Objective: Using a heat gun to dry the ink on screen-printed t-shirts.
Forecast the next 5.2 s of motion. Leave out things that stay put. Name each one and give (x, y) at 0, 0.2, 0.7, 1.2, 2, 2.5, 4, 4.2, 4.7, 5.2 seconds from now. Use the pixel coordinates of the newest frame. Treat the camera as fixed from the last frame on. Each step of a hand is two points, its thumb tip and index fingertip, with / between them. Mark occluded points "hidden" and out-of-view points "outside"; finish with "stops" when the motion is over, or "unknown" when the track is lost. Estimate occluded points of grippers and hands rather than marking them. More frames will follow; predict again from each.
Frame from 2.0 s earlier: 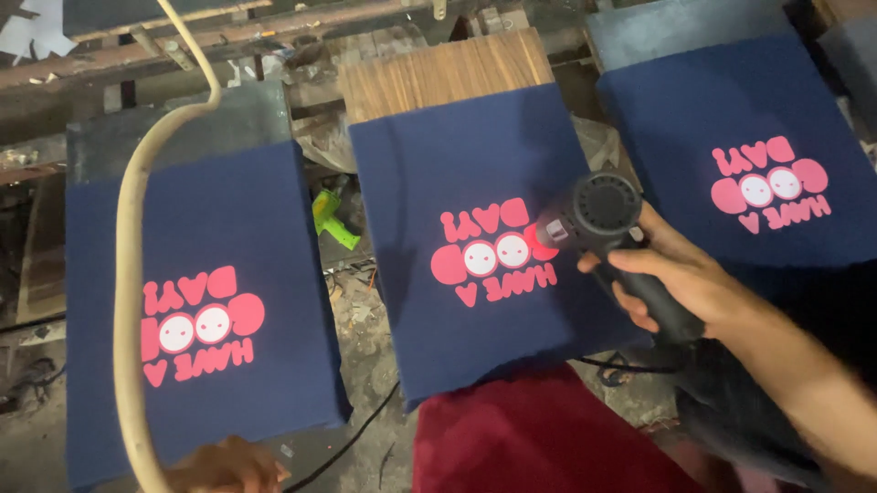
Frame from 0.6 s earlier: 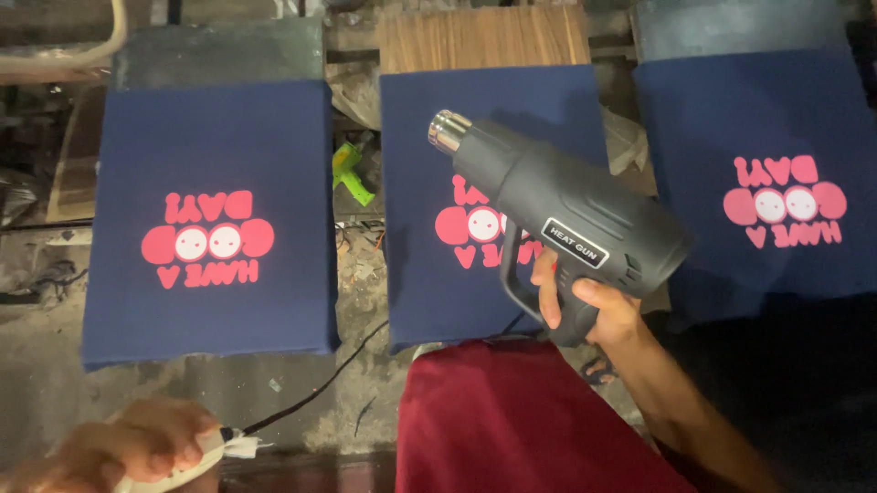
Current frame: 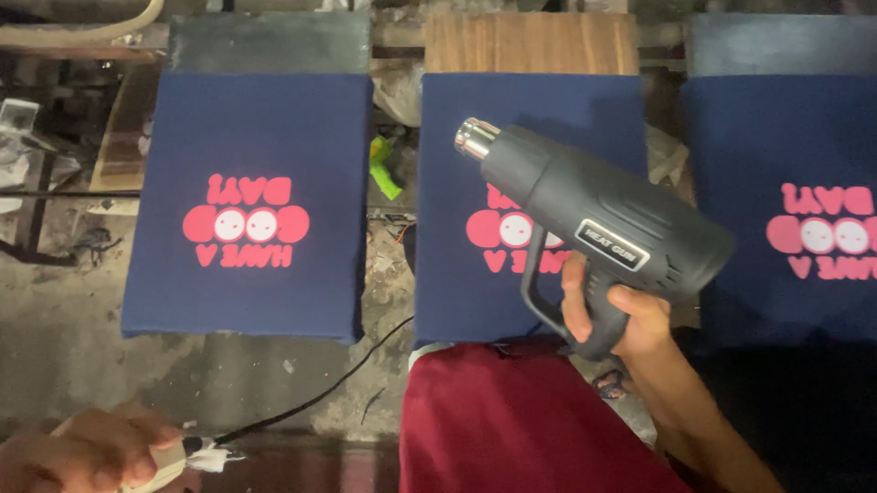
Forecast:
dark gray heat gun: (600, 216) (515, 227) (174, 226) (123, 216) (89, 185) (93, 209) (83, 189) (45, 191) (69, 176) (45, 197)
cream extension socket with cord: (153, 466) (92, 470) outside outside outside outside outside outside outside outside
left hand: (99, 490)/(83, 483) outside/(43, 476) outside outside outside outside outside outside outside outside
right hand: (613, 287)/(580, 248) (542, 291)/(502, 270) (162, 218)/(189, 272) (111, 198)/(138, 260) (65, 171)/(107, 219) (73, 186)/(111, 251) (71, 179)/(96, 238) (18, 176)/(73, 209) (49, 162)/(88, 210) (23, 178)/(67, 244)

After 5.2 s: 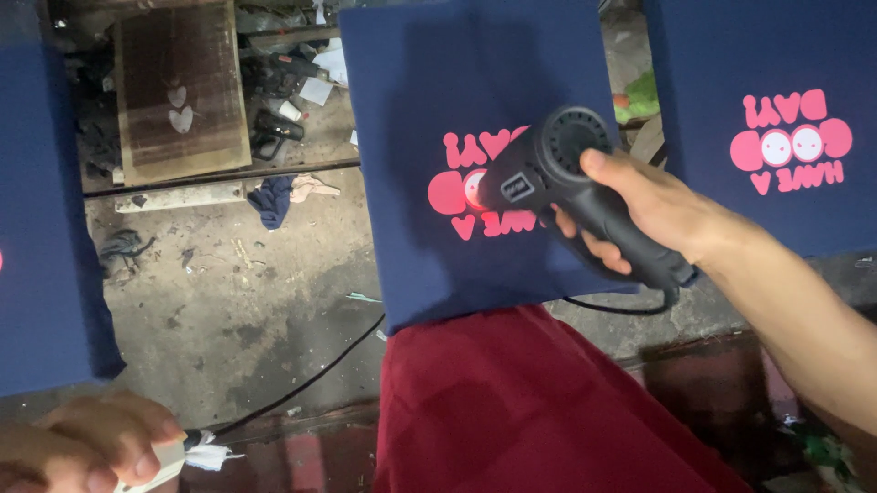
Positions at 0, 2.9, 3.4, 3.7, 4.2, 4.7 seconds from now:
dark gray heat gun: (566, 175) outside outside outside outside outside
cream extension socket with cord: (153, 461) outside outside outside outside outside
left hand: outside/(82, 491) outside outside outside outside outside
right hand: (583, 152)/(571, 231) outside outside outside outside outside

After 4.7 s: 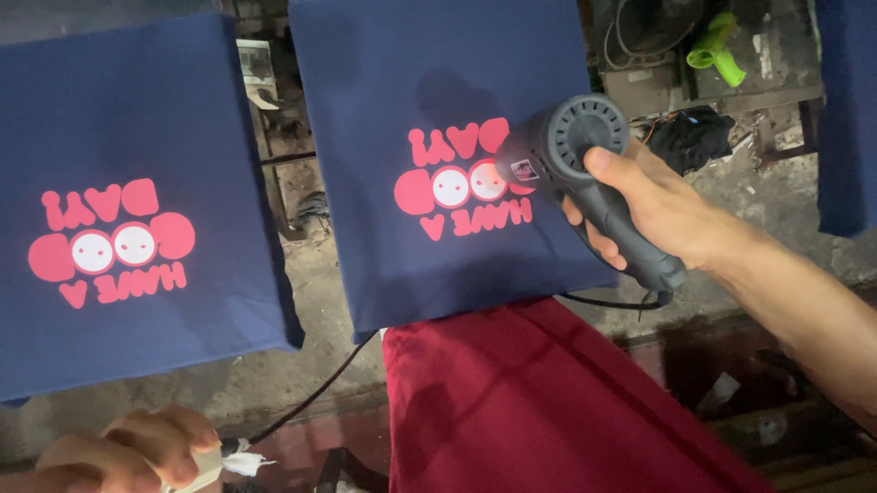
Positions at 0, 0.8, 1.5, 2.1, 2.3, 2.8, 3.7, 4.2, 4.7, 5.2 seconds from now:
dark gray heat gun: (582, 162) (577, 177) (526, 172) (507, 150) (492, 168) (519, 180) (498, 170) (528, 172) (450, 235) outside
cream extension socket with cord: (195, 467) (186, 479) outside outside outside outside outside outside outside outside
right hand: (583, 151)/(574, 179) (596, 163)/(574, 239) (536, 163)/(522, 206) (504, 138)/(505, 156) (498, 153)/(504, 207) (532, 175)/(522, 218) (511, 162)/(501, 191) (530, 159)/(530, 225) (558, 293)/(523, 337) outside

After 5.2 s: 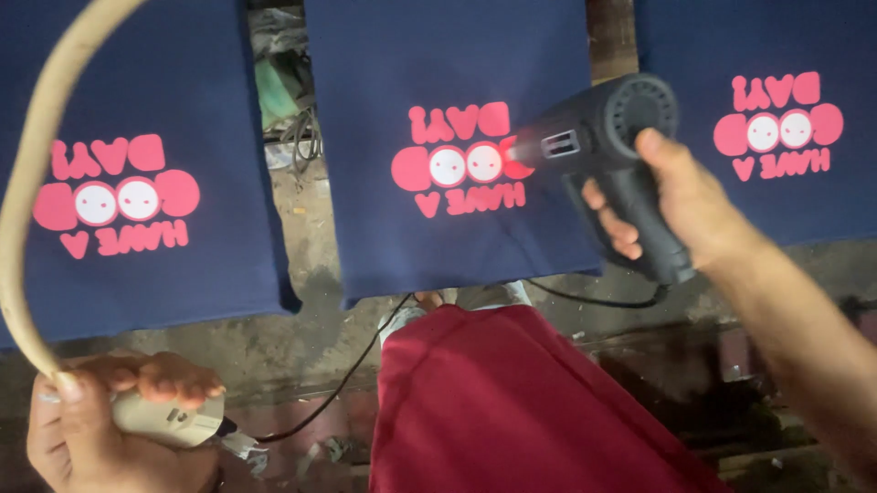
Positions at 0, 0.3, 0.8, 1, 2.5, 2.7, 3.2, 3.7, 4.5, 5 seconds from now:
dark gray heat gun: (617, 144) (544, 152) (539, 116) (534, 139) (545, 110) (528, 129) (545, 138) (480, 149) (459, 131) (476, 149)
cream extension socket with cord: (167, 415) (83, 372) (49, 330) (51, 319) (66, 306) (55, 312) (48, 307) (18, 328) outside (2, 349)
left hand: (72, 378)/(133, 382) outside/(43, 351) outside outside outside/(8, 268) outside outside outside outside outside
right hand: (642, 138)/(599, 207) (564, 131)/(536, 210) (554, 103)/(528, 184) (548, 116)/(527, 198) (548, 96)/(534, 176) (547, 106)/(525, 187) (546, 127)/(536, 181) (489, 131)/(479, 208) (459, 118)/(457, 184) (472, 140)/(476, 194)

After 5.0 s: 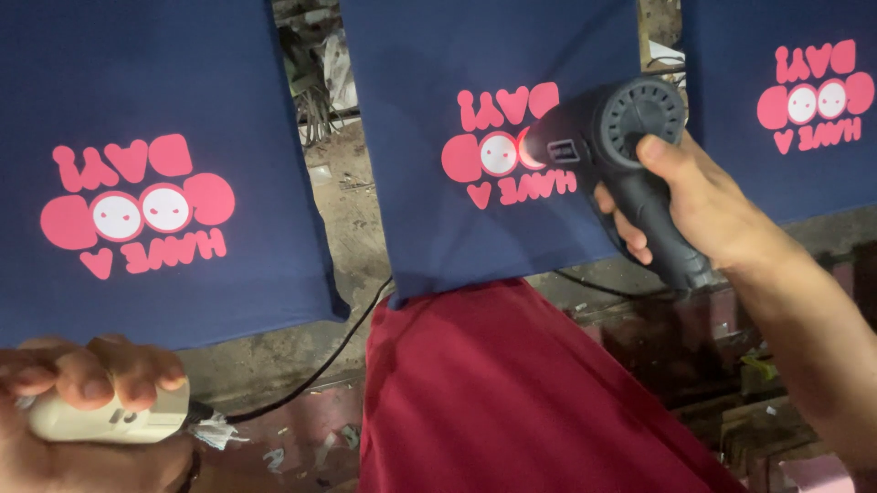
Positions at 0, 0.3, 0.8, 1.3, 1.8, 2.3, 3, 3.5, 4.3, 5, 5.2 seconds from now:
dark gray heat gun: (625, 148) (619, 154) (600, 159) (447, 214) outside outside outside outside outside outside outside
cream extension socket with cord: (112, 412) (112, 435) outside outside outside outside outside outside outside outside outside
left hand: (16, 382)/(45, 391) (20, 413)/(45, 417) outside outside outside outside outside outside outside outside outside
right hand: (637, 140)/(609, 195) (643, 144)/(607, 221) (644, 157)/(590, 208) (518, 243)/(511, 242) outside outside outside outside outside outside outside

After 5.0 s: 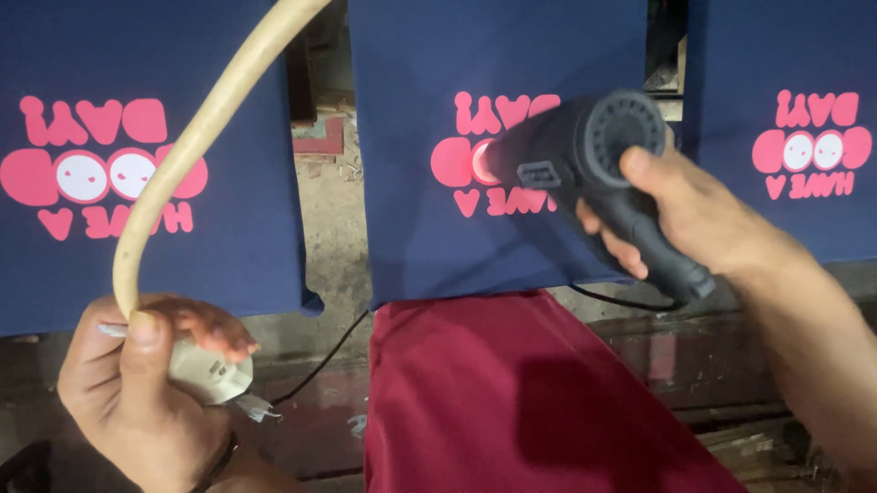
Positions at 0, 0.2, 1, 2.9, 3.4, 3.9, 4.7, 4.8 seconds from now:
dark gray heat gun: (593, 164) (595, 179) (603, 155) (286, 198) (68, 271) outside outside outside
cream extension socket with cord: (206, 367) (199, 376) (214, 378) outside outside outside outside outside
left hand: (152, 319)/(176, 341) (146, 327)/(179, 342) (169, 328)/(191, 345) outside outside outside outside outside
right hand: (630, 155)/(597, 232) (629, 163)/(598, 238) (637, 138)/(601, 220) (409, 268)/(413, 259) (110, 291)/(148, 312) outside outside outside

